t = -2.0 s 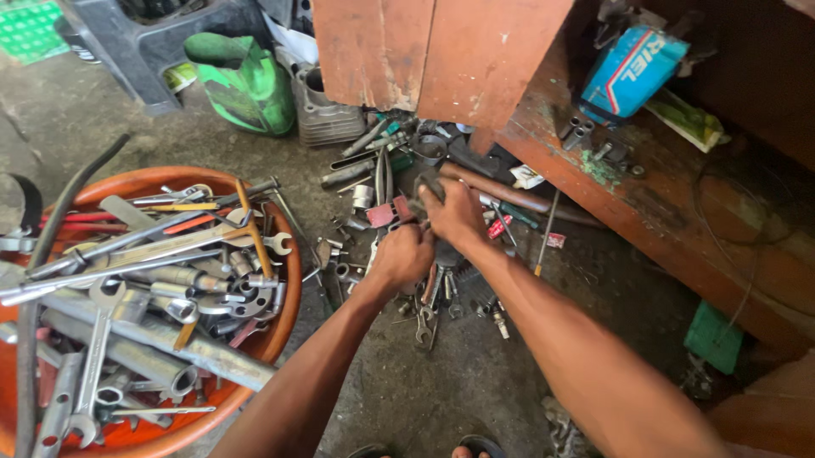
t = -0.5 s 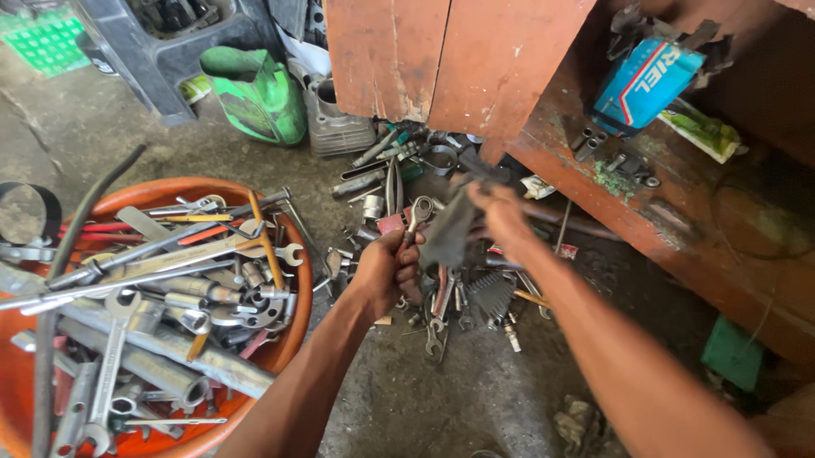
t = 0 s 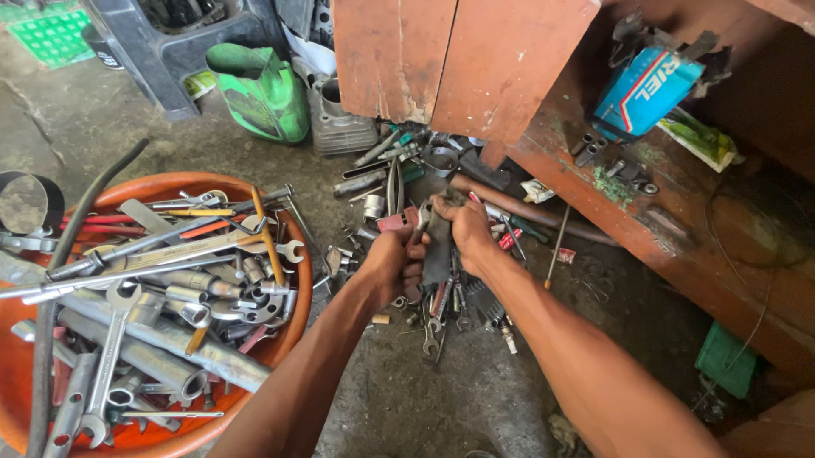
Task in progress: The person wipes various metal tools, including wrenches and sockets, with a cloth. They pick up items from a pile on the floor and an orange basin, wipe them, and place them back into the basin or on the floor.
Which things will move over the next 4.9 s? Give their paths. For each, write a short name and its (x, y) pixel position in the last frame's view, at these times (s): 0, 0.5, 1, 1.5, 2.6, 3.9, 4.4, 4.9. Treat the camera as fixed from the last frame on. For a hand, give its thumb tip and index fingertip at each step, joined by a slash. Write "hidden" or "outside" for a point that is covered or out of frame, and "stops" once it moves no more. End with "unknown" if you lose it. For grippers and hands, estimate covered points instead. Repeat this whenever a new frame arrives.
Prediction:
dark grey cloth rag: (438, 244) (408, 235) (321, 244) (267, 277) (493, 257) (443, 284) (432, 279) (436, 283)
ratchet wrench with red handle: (414, 248) (359, 232) (96, 331) outside (31, 395) stops
slim chrome socket: hidden hidden hidden hidden hidden (416, 246) (409, 221) (400, 220)
left hand: (412, 235)/(423, 239) (365, 227)/(377, 222) (163, 306)/(182, 287) outside (353, 287)/(356, 282) (418, 248)/(407, 240) (405, 224)/(412, 225) (399, 217)/(414, 219)
right hand: (437, 202)/(432, 201) (397, 186)/(399, 192) (279, 211)/(289, 195) (209, 267)/(214, 241) (480, 241)/(476, 211) (424, 236)/(421, 245) (422, 214)/(409, 242) (408, 218)/(412, 244)

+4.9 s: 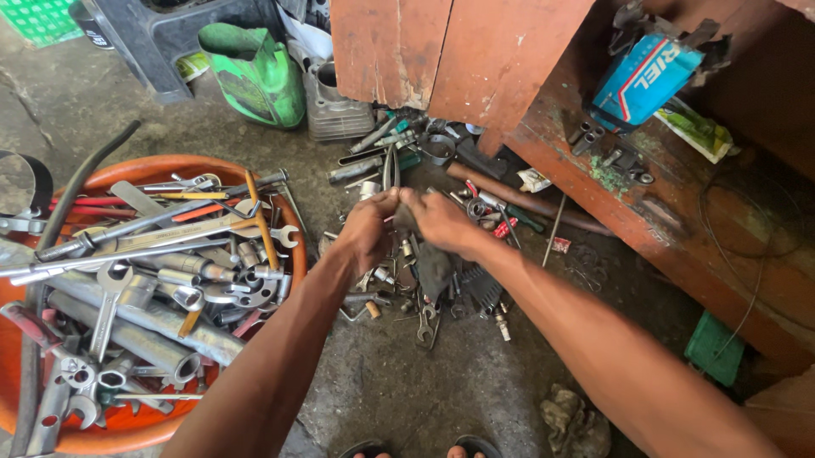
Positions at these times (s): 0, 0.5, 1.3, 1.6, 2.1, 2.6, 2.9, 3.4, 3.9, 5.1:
dark grey cloth rag: (430, 257) (431, 250) (428, 233) (435, 239) (438, 251) (433, 251) (435, 256) (438, 257) (431, 257) (429, 258)
slim chrome socket: (396, 195) (404, 194) (385, 213) (402, 220) (416, 230) (402, 219) (410, 215) (411, 214) (396, 205) (405, 221)
left hand: (396, 192)/(410, 193) (404, 190)/(403, 197) (376, 209)/(390, 205) (386, 214)/(401, 210) (401, 219)/(413, 225) (388, 207)/(392, 210) (401, 214)/(405, 211) (399, 209)/(403, 206) (384, 200)/(387, 203) (409, 217)/(397, 214)
right hand: (404, 192)/(407, 219) (406, 207)/(407, 206) (452, 186)/(439, 196) (435, 207)/(428, 195) (429, 211)/(428, 201) (416, 213)/(408, 213) (416, 209)/(408, 204) (425, 215)/(427, 203) (405, 208)/(402, 202) (418, 217)/(418, 220)

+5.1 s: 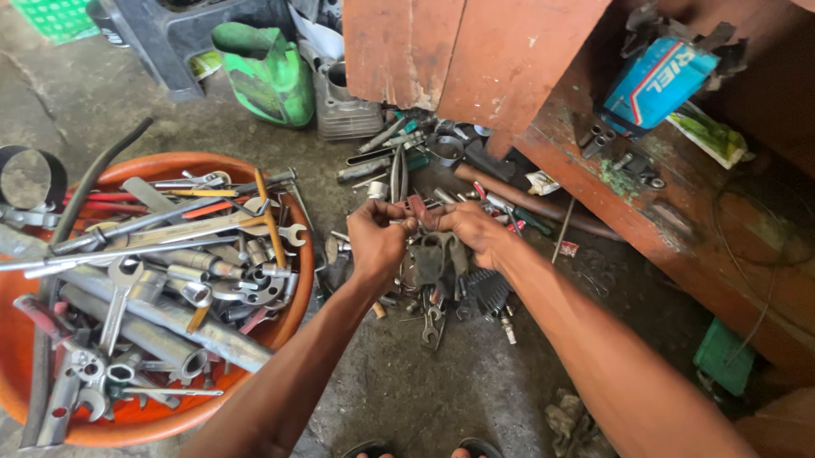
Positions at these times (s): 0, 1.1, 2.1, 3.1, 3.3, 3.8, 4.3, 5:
slim chrome socket: (410, 223) (406, 218) (422, 209) (417, 203) (414, 207) (408, 208) (392, 209) (242, 266)
left hand: (414, 219)/(402, 216) (403, 217)/(406, 228) (430, 208)/(424, 171) (412, 210)/(427, 197) (421, 219)/(418, 198) (410, 213)/(419, 204) (393, 214)/(401, 201) (245, 277)/(253, 274)
right hand: (423, 219)/(423, 222) (413, 224)/(419, 215) (434, 203)/(424, 198) (435, 203)/(431, 199) (429, 210)/(433, 208) (423, 203)/(430, 207) (447, 199)/(448, 203) (403, 225)/(405, 225)

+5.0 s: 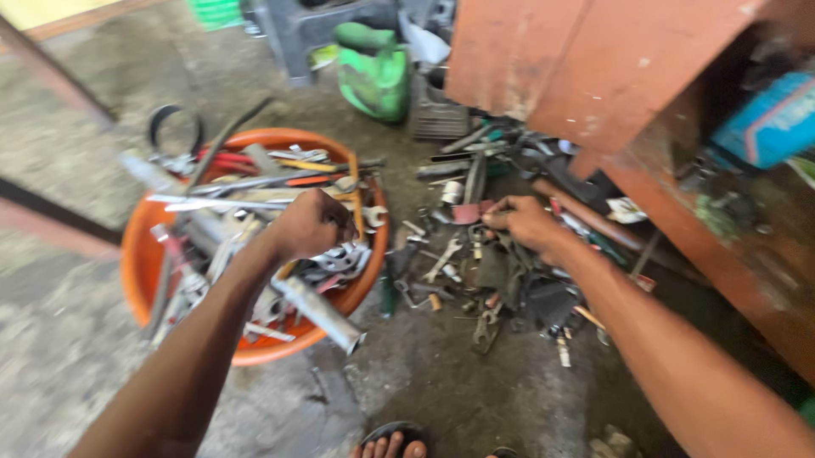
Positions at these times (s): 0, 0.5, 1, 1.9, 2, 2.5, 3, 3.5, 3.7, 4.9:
dark grey cloth rag: (506, 270) (490, 261) (479, 233) (410, 243) (424, 239) (437, 235) (471, 239) (506, 216) (499, 217) (481, 203)
short chrome socket: hidden hidden hidden (469, 238) (482, 233) (516, 212) (525, 221) (548, 183) (542, 186) (536, 183)
left hand: (345, 234)/(351, 234) (365, 231)/(358, 229) (451, 188)/(463, 197) (417, 188)/(420, 194) (429, 172)/(423, 178) (470, 176)/(468, 180) (493, 220)/(490, 195) (521, 194)/(518, 151) (510, 167)/(514, 155) (459, 113)/(490, 146)
right hand: (487, 220)/(489, 222) (451, 214)/(450, 216) (505, 175)/(501, 158) (464, 258)/(468, 237) (469, 253)/(466, 218) (518, 199)/(508, 199) (519, 203)/(521, 201) (550, 164)/(550, 178) (542, 171)/(546, 184) (537, 163)/(536, 171)

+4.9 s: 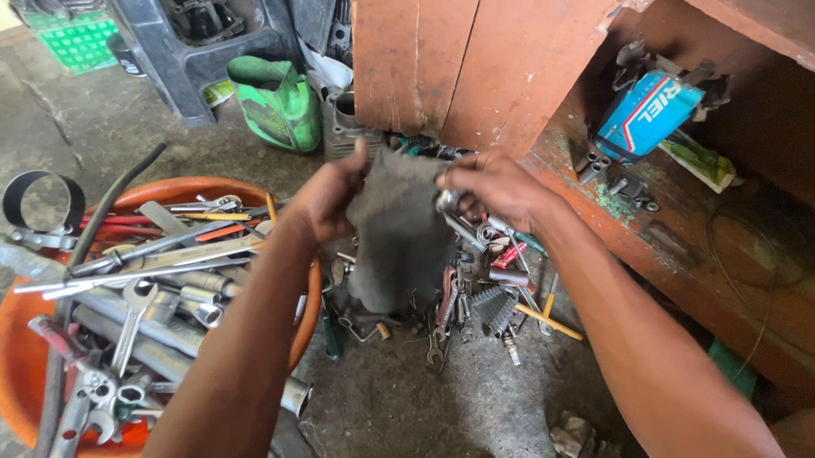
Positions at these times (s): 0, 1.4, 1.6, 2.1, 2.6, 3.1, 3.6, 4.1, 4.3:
dark grey cloth rag: (399, 229) (420, 239) (416, 239) (401, 254) (391, 240) (389, 242) (373, 232) (340, 225) (349, 226)
short chrome socket: (446, 201) hidden hidden hidden (396, 211) (399, 233) (412, 263) hidden hidden
left hand: (359, 144)/(396, 171) (381, 204)/(399, 203) (376, 213)/(397, 210) (366, 200)/(383, 218) (377, 225)/(377, 214) (375, 232)/(373, 214) (348, 200)/(359, 191) (326, 194)/(341, 180) (329, 209)/(332, 183)
right hand: (443, 182)/(443, 189) (434, 201)/(438, 205) (433, 205)/(425, 197) (406, 193)/(435, 232) (391, 231)/(397, 202) (408, 234)/(398, 216) (410, 274)/(407, 261) (392, 290)/(385, 267) (389, 289)/(385, 276)

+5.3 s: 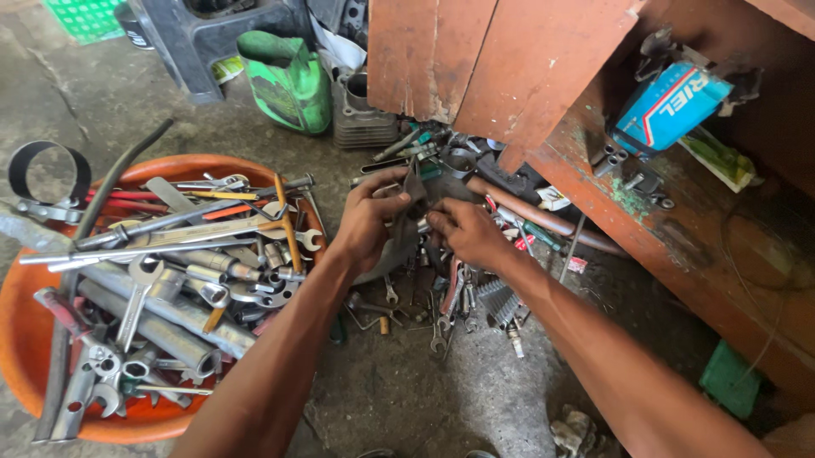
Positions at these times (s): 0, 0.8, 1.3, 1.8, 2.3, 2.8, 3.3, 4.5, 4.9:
dark grey cloth rag: (402, 229) (397, 255) (387, 249) (387, 253) (394, 258) (399, 259) (405, 285) (338, 220) (347, 220)
small chrome socket: (424, 223) (412, 227) (439, 200) (413, 247) (423, 233) (425, 238) (321, 258) hidden hidden
left hand: (403, 198)/(404, 173) (389, 201)/(387, 184) (355, 201)/(360, 185) (365, 213)/(373, 198) (373, 211)/(382, 197) (384, 214)/(389, 199) (383, 230)/(405, 234) (329, 188)/(350, 189) (338, 187)/(359, 186)
right hand: (429, 218)/(431, 223) (420, 211)/(428, 236) (455, 201)/(447, 205) (418, 249)/(406, 236) (430, 235)/(422, 226) (425, 218)/(429, 254) (323, 231)/(342, 252) (438, 263)/(442, 258) (428, 263)/(432, 255)

